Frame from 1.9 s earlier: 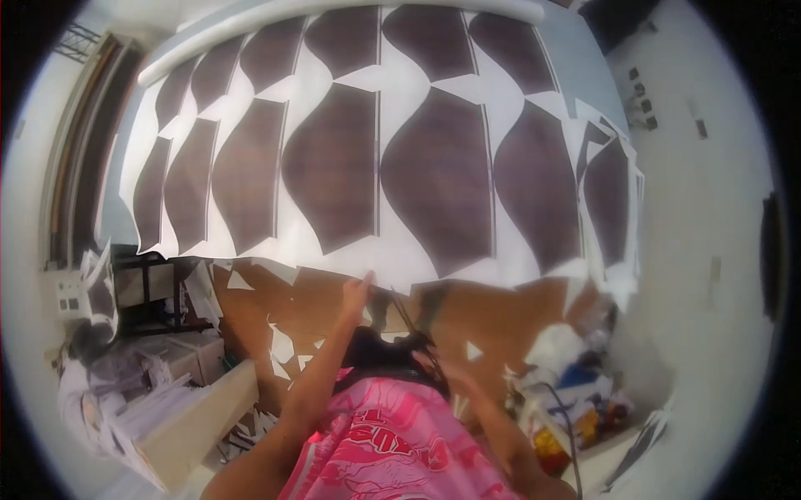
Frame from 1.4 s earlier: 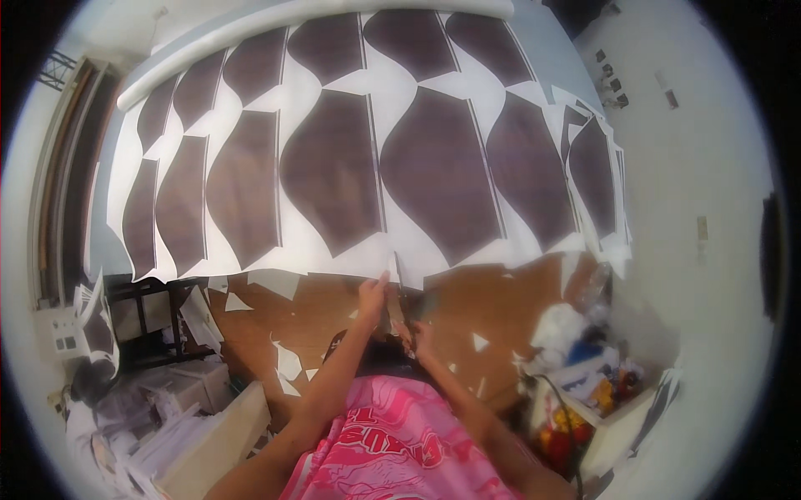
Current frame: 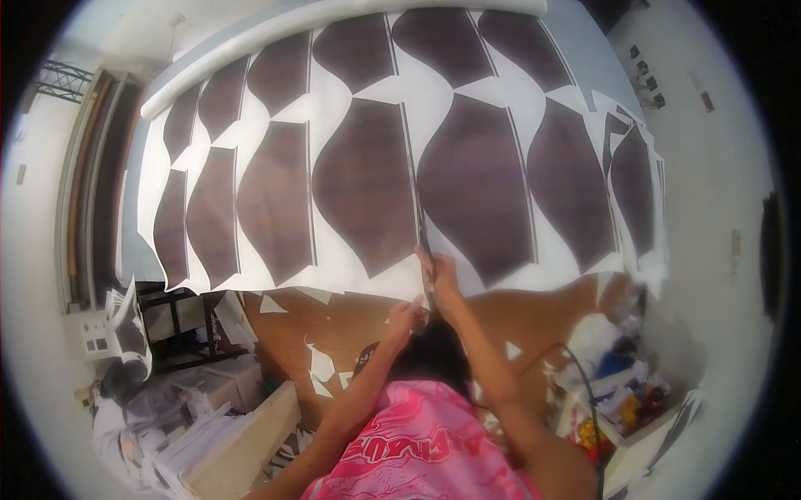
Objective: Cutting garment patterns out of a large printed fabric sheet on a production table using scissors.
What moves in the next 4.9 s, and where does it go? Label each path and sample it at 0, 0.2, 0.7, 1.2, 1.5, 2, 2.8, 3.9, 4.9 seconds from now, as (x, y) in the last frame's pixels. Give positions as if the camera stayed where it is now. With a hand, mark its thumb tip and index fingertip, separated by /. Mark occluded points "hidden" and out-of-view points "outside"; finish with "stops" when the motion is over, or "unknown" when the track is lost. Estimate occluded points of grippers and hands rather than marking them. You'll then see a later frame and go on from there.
large black scissors: (424, 241) (422, 224) (417, 182) (415, 174) (411, 156) (413, 127) (316, 328) (302, 294) (287, 223)
left hand: (420, 298)/(420, 308) (420, 296)/(421, 307) (421, 296)/(422, 307) (418, 293)/(420, 306) (417, 291)/(419, 304) (417, 299)/(420, 309) (298, 286)/(299, 292) stops
right hand: (417, 252)/(427, 269) (415, 238)/(424, 255) (409, 195)/(418, 211) (406, 185)/(414, 200) (402, 168)/(411, 183) (403, 137)/(415, 154) (318, 348)/(326, 361) (307, 303)/(303, 316) (279, 234)/(292, 250)

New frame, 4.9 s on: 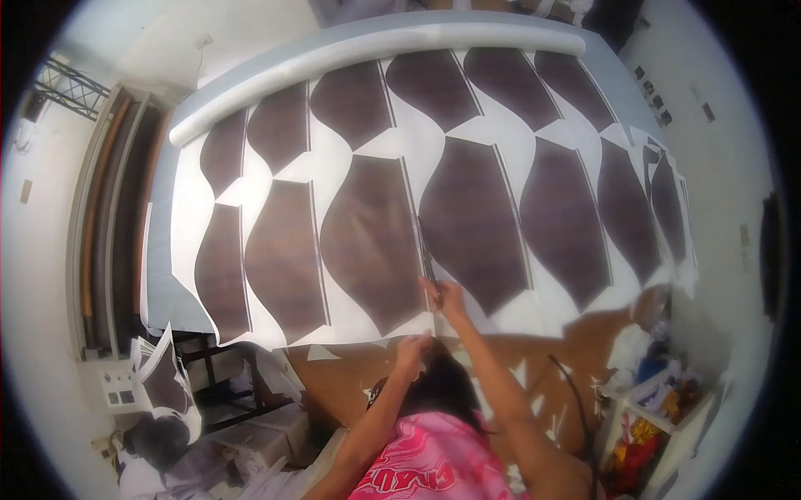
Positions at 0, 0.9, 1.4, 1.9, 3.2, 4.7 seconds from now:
large black scissors: (428, 269) (407, 185) (367, 376) (318, 377) (308, 315) (284, 228)
left hand: (429, 331)/(427, 338) (429, 334)/(432, 341) (315, 334)/(320, 344) (311, 341)/(317, 349) (308, 340)/(316, 349) (277, 343)/(289, 349)
right hand: (421, 281)/(435, 297) (407, 196)/(416, 211) (375, 399)/(391, 406) (314, 388)/(320, 400) (301, 324)/(313, 338) (279, 245)/(288, 257)

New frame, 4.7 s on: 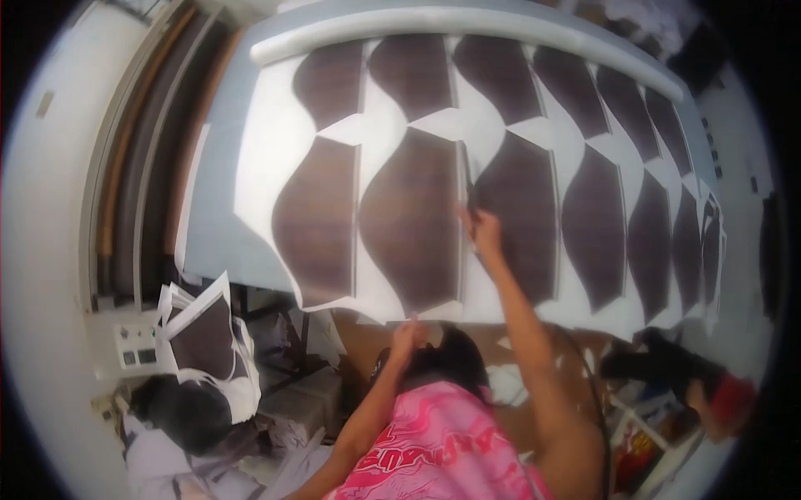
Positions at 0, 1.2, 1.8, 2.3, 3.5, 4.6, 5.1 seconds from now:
large black scissors: (471, 194) (338, 340) (338, 310) (333, 282) (334, 235) (335, 194) (339, 173)
left hand: (411, 316)/(420, 324) (338, 311)/(342, 316) (333, 316)/(337, 320) (333, 313)/(338, 317) (336, 310)/(341, 315) (337, 303)/(341, 309) (337, 312)/(343, 318)
right hand: (463, 211)/(465, 226) (331, 357)/(335, 367) (335, 320)/(339, 332) (325, 295)/(337, 311) (323, 250)/(331, 266) (324, 206)/(334, 222) (327, 182)/(340, 198)

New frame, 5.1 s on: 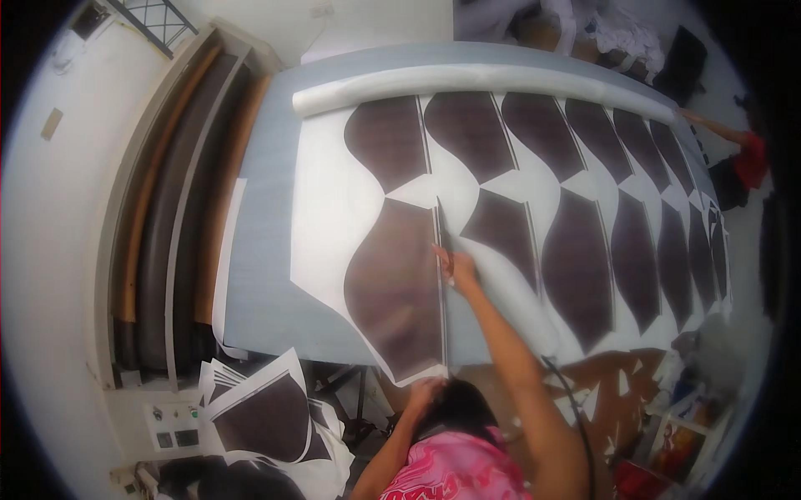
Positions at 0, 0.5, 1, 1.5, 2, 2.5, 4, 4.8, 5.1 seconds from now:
large black scissors: (444, 240) (473, 206) (467, 187) (433, 180) (411, 177) (350, 178) (570, 348) (601, 229) (565, 191)
brown sleeve pattern panel: (397, 287) (394, 295) (394, 276) (392, 270) (392, 268) (390, 271) (301, 427) (284, 416) (284, 416)
brown sleeve pattern panel: (504, 247) (504, 247) (504, 247) (504, 247) (504, 247) (504, 247) (504, 247) (504, 247) (499, 267)
left hand: (440, 376)/(444, 380) (435, 380)/(439, 382) (433, 375)/(438, 377) (437, 366)/(441, 369) (436, 364)/(441, 368) (435, 366)/(440, 369) outside/(333, 498) (525, 353)/(524, 358) (527, 351)/(527, 358)
right hand: (434, 249)/(445, 265) (478, 214)/(492, 233) (481, 193)/(499, 197) (448, 185)/(465, 186) (422, 183)/(439, 178) (356, 184)/(376, 178) (570, 360)/(585, 365) (606, 238)/(617, 245) (581, 199)/(590, 203)

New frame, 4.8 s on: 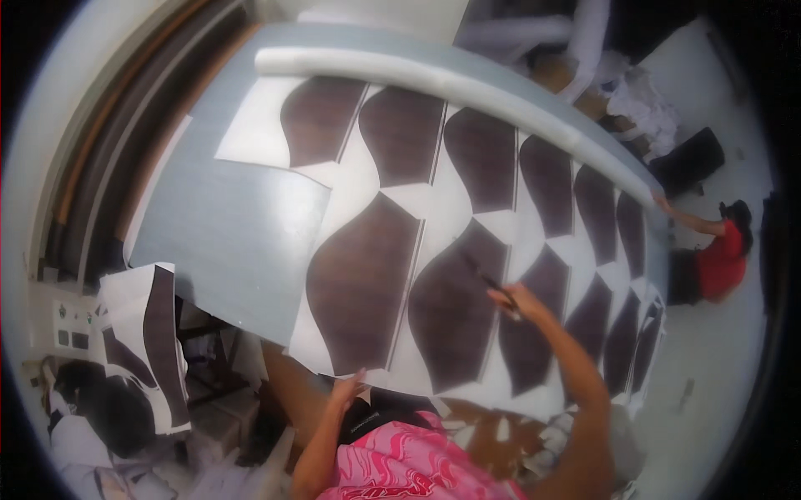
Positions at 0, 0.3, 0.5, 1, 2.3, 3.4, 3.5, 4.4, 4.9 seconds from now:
large black scissors: (488, 280) (469, 225) (460, 210) (434, 195) (377, 167) (555, 265) (552, 258) (520, 221) (502, 211)
brown sleeve pattern panel: (363, 287) (367, 279) (367, 279) (368, 281) (367, 283) (408, 302) (405, 303) stops
left hand: (362, 371)/(363, 375) (360, 369)/(361, 375) (361, 370)/(361, 378) (360, 371)/(361, 376) (362, 372)/(360, 379) (447, 389)/(443, 391) (445, 390)/(437, 390) (441, 385)/(434, 384) (440, 384)/(435, 383)
right hand: (489, 292)/(500, 306) (482, 240)/(494, 249) (472, 222)/(486, 229) (442, 203)/(457, 210) (393, 178)/(411, 170) (567, 277)/(572, 288) (563, 267)/(568, 277) (528, 229)/(539, 234) (516, 220)/(527, 219)

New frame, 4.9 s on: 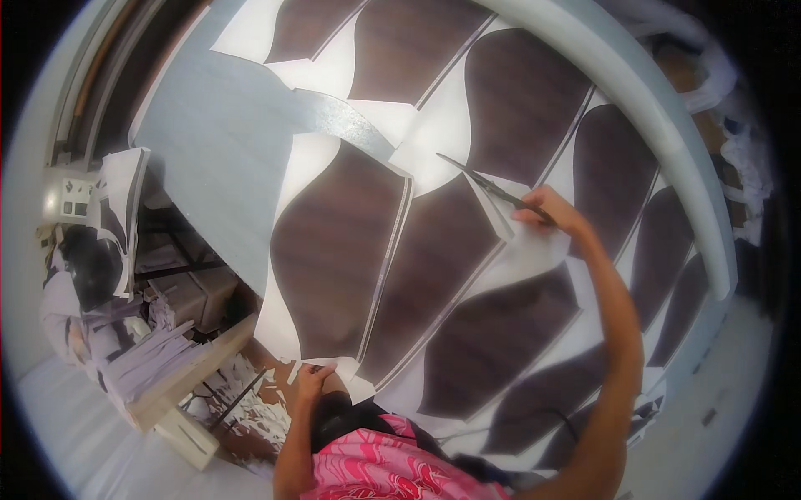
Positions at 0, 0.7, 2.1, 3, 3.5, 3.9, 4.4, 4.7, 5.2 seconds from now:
large black scissors: (496, 190) (528, 215) (602, 376) (604, 353) (602, 327) (595, 302) (590, 275) (590, 275) (587, 282)
brown sleeve pattern panel: (335, 250) (331, 258) (422, 344) (413, 341) (408, 333) (405, 330) stops
brown sleeve pattern panel: (432, 269) (429, 284) (486, 330) (482, 332) (480, 326) (483, 322) stops
brown sleeve pattern panel: (494, 340) (494, 340) (494, 340) (494, 340) (494, 340) (550, 327) stops
left hand: (332, 366)/(331, 361) (330, 376)/(323, 367) (427, 435)/(423, 427) (425, 439)/(417, 428) (423, 431)/(415, 422) (423, 431)/(416, 421) (426, 429)/(416, 417) (427, 427)/(418, 415) (421, 430)/(412, 417)
right hand: (511, 216)/(535, 223) (536, 246)/(555, 260) (600, 392)/(600, 400) (606, 366)/(606, 374) (602, 340)/(607, 349) (599, 318)/(607, 328) (604, 282)/(608, 291) (599, 290)/(615, 292) (592, 300)/(610, 299)

